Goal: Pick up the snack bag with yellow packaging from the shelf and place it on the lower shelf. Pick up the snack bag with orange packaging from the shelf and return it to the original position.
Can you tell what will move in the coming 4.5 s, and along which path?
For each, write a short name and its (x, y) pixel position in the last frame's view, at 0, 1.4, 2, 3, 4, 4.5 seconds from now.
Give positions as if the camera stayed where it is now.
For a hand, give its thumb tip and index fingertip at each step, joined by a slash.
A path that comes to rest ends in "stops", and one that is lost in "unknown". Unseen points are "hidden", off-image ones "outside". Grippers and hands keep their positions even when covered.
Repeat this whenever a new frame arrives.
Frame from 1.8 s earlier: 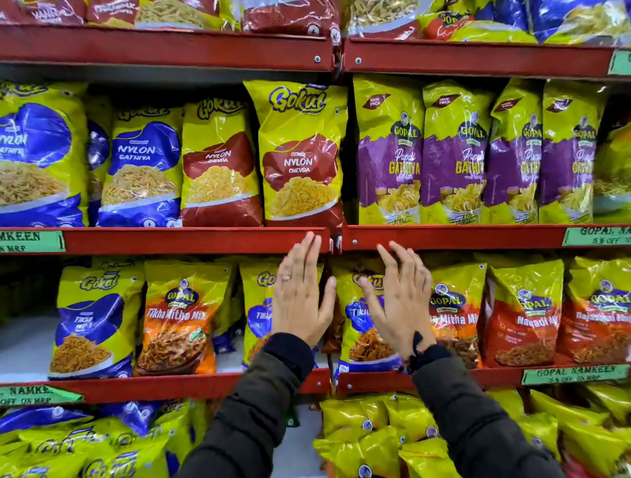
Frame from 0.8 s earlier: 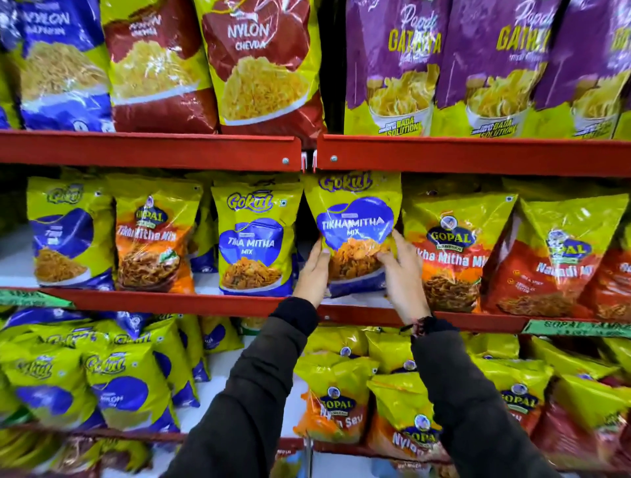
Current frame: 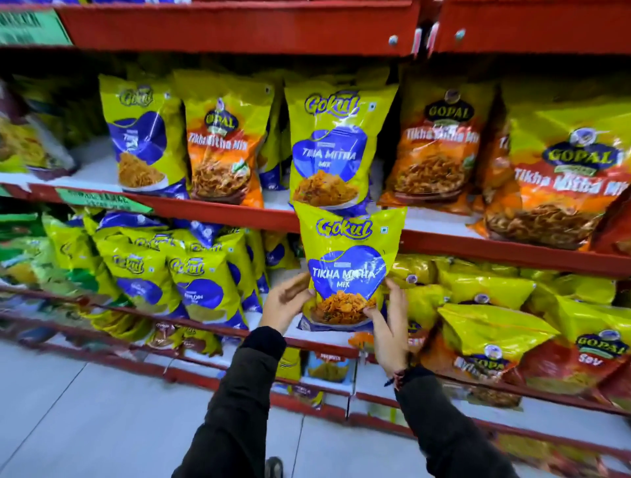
yellow and blue Gokul Tikha Mitha Mix snack bag: (345, 266) (330, 301) stops
orange and yellow Gopal Tikha Mitha Mix snack bag: (224, 140) (224, 140) (227, 143) (292, 200) (376, 221) (457, 156)
left hand: (310, 298)/(309, 279) (250, 243)/(262, 228) (188, 148)/(197, 154) (247, 206)/(244, 203) (310, 232)/(316, 230) (395, 162)/(400, 163)
right hand: (366, 308)/(378, 281) (286, 239)/(287, 226) (241, 163)/(255, 160) (327, 222)/(326, 216) (443, 259)/(443, 251) (512, 175)/(507, 175)

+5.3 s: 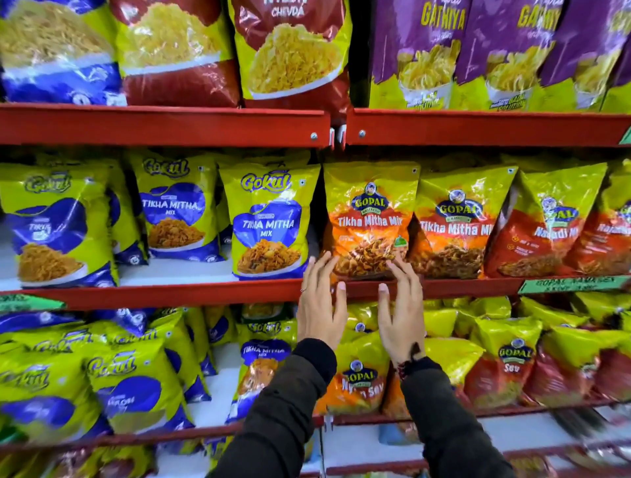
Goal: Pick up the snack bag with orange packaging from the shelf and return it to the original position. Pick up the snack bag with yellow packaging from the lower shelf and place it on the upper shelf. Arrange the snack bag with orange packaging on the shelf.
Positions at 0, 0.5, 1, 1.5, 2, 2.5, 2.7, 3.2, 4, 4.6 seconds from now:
yellow and blue Gokul Tikha Mitha Mix snack bag: (263, 365) (263, 365) (257, 354) (231, 381) (136, 272) (137, 227) (141, 228) (133, 225) (130, 223) (141, 224)
left hand: (339, 281)/(335, 256) (258, 359)/(261, 342) (246, 368)/(254, 371) (211, 396)/(219, 386) (116, 297)/(122, 277) (128, 241)/(139, 232) (123, 234)/(133, 227) (113, 184)/(108, 203) (112, 206)/(98, 183) (171, 224)/(165, 192)
right hand: (385, 284)/(389, 263) (295, 367)/(292, 352) (294, 381)/(297, 376) (270, 400)/(269, 392) (193, 292)/(213, 274) (186, 248)/(196, 237) (201, 239)/(211, 228) (203, 189)/(201, 210) (176, 209)/(193, 181) (196, 219)/(202, 189)

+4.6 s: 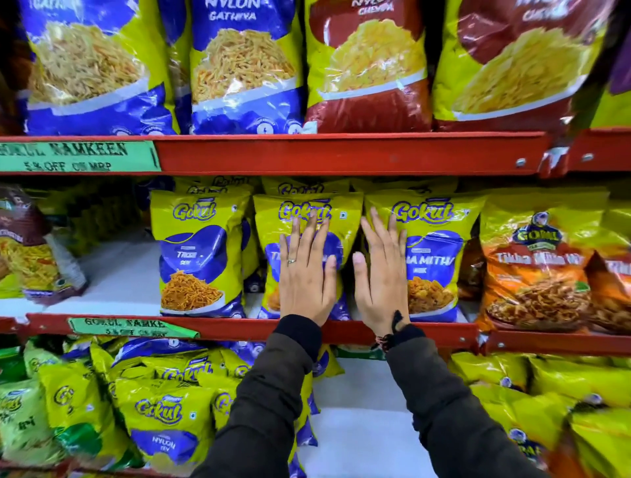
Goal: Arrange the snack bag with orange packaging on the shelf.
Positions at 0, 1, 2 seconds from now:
yellow and blue Gokul Tikha Mitha Mix snack bag: (308, 256) (345, 260) (345, 260)
left hand: (329, 255)/(324, 220) (509, 227)/(487, 232) (507, 231)/(483, 224)
right hand: (359, 251)/(366, 217) (606, 233)/(584, 244) outside

